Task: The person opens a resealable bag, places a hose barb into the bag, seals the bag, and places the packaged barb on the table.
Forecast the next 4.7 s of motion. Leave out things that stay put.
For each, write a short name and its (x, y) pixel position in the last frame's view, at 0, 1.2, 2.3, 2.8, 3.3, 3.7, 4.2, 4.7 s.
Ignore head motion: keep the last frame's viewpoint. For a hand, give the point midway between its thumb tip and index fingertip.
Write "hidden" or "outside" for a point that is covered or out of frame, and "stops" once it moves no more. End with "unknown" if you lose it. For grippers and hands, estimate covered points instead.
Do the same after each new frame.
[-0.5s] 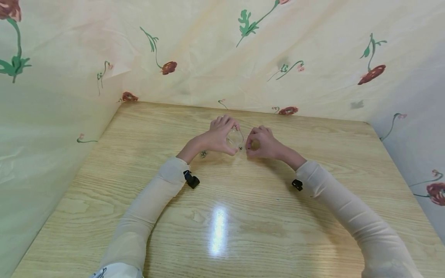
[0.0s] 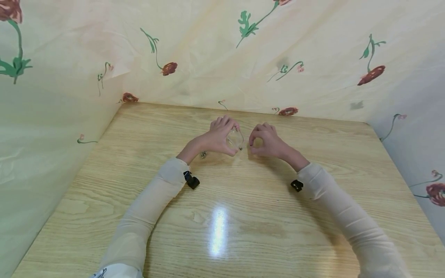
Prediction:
small metal hose barb: (250, 148) (248, 136) (243, 133) (240, 134) (237, 137) (236, 137) hidden hidden
right hand: (259, 148) (256, 135) (251, 133) (247, 135) (245, 138) stops

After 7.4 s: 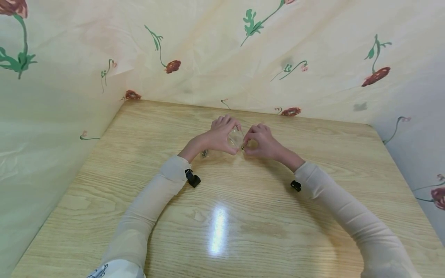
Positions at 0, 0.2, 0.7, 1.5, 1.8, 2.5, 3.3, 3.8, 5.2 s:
small metal hose barb: (243, 148) (243, 148) (243, 148) (242, 150) (242, 150) (244, 150) (246, 149) (249, 145) (252, 140)
right hand: (253, 149) (252, 149) (252, 150) (250, 152) (250, 153) (252, 153) (254, 150) (259, 146) (260, 139)

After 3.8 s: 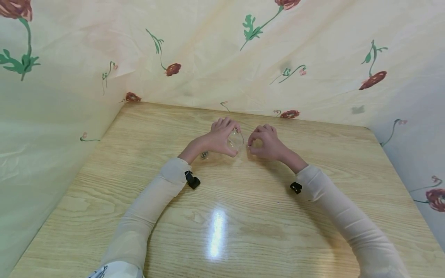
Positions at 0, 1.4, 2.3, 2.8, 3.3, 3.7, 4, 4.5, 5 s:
small metal hose barb: (248, 148) (251, 142) (251, 131) (249, 129) (246, 131) (244, 133) (242, 134) stops
right hand: (258, 148) (259, 141) (259, 130) (257, 129) (254, 131) (252, 133) (250, 135) (248, 137) (247, 137)

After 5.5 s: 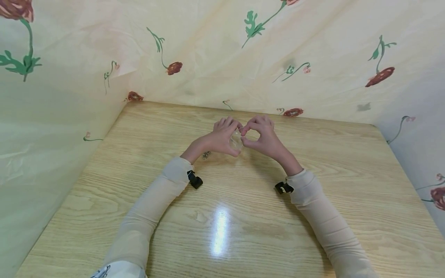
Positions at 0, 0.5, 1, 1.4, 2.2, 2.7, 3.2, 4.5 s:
clear resealable plastic bag: (222, 146) (222, 146) (221, 145) (220, 145) (213, 140) stops
left hand: (248, 142) (248, 142) (247, 141) (244, 139) (236, 134) stops
right hand: (249, 138) (249, 138) (250, 137) (252, 136) (253, 137) (246, 140) (243, 140) (240, 140)

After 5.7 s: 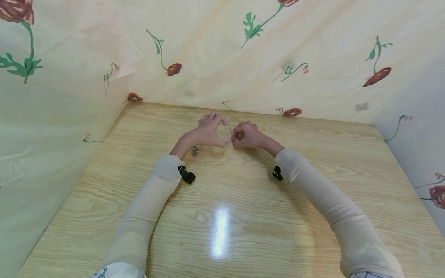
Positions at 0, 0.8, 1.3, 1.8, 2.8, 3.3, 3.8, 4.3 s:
small metal hose barb: (233, 141) (237, 143) (240, 140) (242, 135) (242, 129) (240, 129) (236, 133) (233, 135)
left hand: (233, 135) (234, 135) (235, 136) (236, 136) (240, 139) (241, 140) stops
right hand: (241, 143) (246, 145) (249, 141) (250, 134) (251, 131) (248, 131) (244, 134) (242, 137)

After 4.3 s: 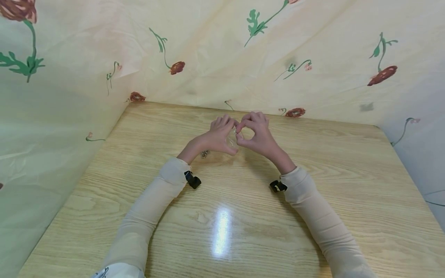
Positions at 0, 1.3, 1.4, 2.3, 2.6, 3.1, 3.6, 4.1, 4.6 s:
clear resealable plastic bag: (220, 144) (222, 143) (222, 143) (222, 142) (222, 142) (223, 141) (225, 140) (233, 137) (236, 136)
left hand: (246, 140) (247, 137) (247, 137) (245, 135) (245, 133) (244, 132) (243, 130) (240, 121) (236, 115)
right hand: (245, 135) (245, 132) (245, 132) (252, 132) (251, 138) (248, 141) (252, 136) (258, 127) (262, 123)

